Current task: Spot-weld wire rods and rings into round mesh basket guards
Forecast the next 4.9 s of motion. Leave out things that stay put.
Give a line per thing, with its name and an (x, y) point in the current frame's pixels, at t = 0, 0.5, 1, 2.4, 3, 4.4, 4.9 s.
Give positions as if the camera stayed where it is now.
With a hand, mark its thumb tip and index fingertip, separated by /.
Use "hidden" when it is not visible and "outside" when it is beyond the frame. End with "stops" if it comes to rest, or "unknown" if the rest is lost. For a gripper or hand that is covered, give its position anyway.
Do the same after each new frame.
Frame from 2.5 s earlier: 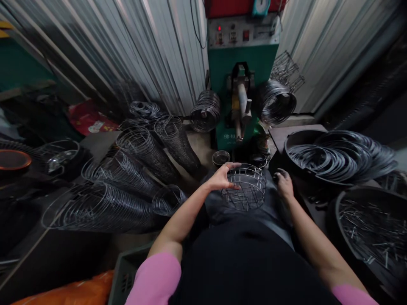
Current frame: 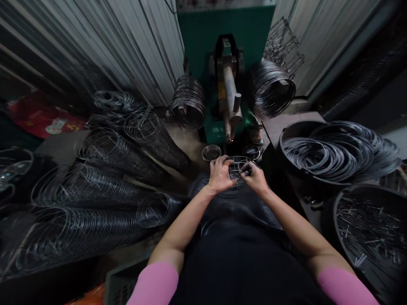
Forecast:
round wire mesh basket guard: (237, 171) (237, 168) (234, 163) (231, 147) (228, 148) stops
small dark metal hand tool: (245, 171) (246, 174) (242, 167) (244, 146) hidden (271, 190) (264, 199)
left hand: (235, 180)/(233, 162) (233, 177)/(231, 158) (232, 171)/(229, 152) (230, 150)/(224, 135) (230, 143)/(224, 131) (229, 149)/(223, 134) (222, 158)/(207, 143)
right hand: (242, 173)/(242, 172) (239, 178)/(236, 172) (238, 169)/(234, 169) (239, 145)/(238, 145) (239, 140)/(238, 140) (262, 190)/(262, 189) (260, 199)/(257, 197)

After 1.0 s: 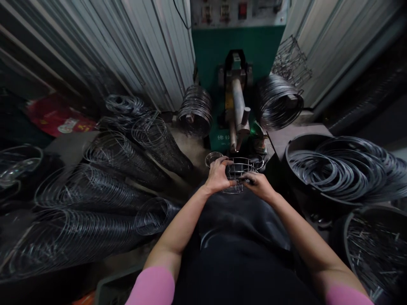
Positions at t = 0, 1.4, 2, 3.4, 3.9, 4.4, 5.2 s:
round wire mesh basket guard: (238, 175) (236, 158) (233, 158) (235, 160) (233, 161) (240, 177) (240, 183)
small dark metal hand tool: (247, 180) (249, 158) hidden (275, 206) (267, 215) (256, 180) (249, 185)
left hand: (236, 183)/(233, 163) (234, 160)/(229, 145) (235, 154)/(229, 141) (234, 160)/(228, 144) (225, 168)/(212, 152) (236, 188)/(233, 166) (238, 193)/(236, 183)
right hand: (242, 182)/(238, 181) (245, 156)/(243, 157) (244, 151)/(243, 151) (267, 205)/(266, 204) (263, 214)/(261, 212) (250, 186)/(252, 181) (247, 187)/(242, 186)

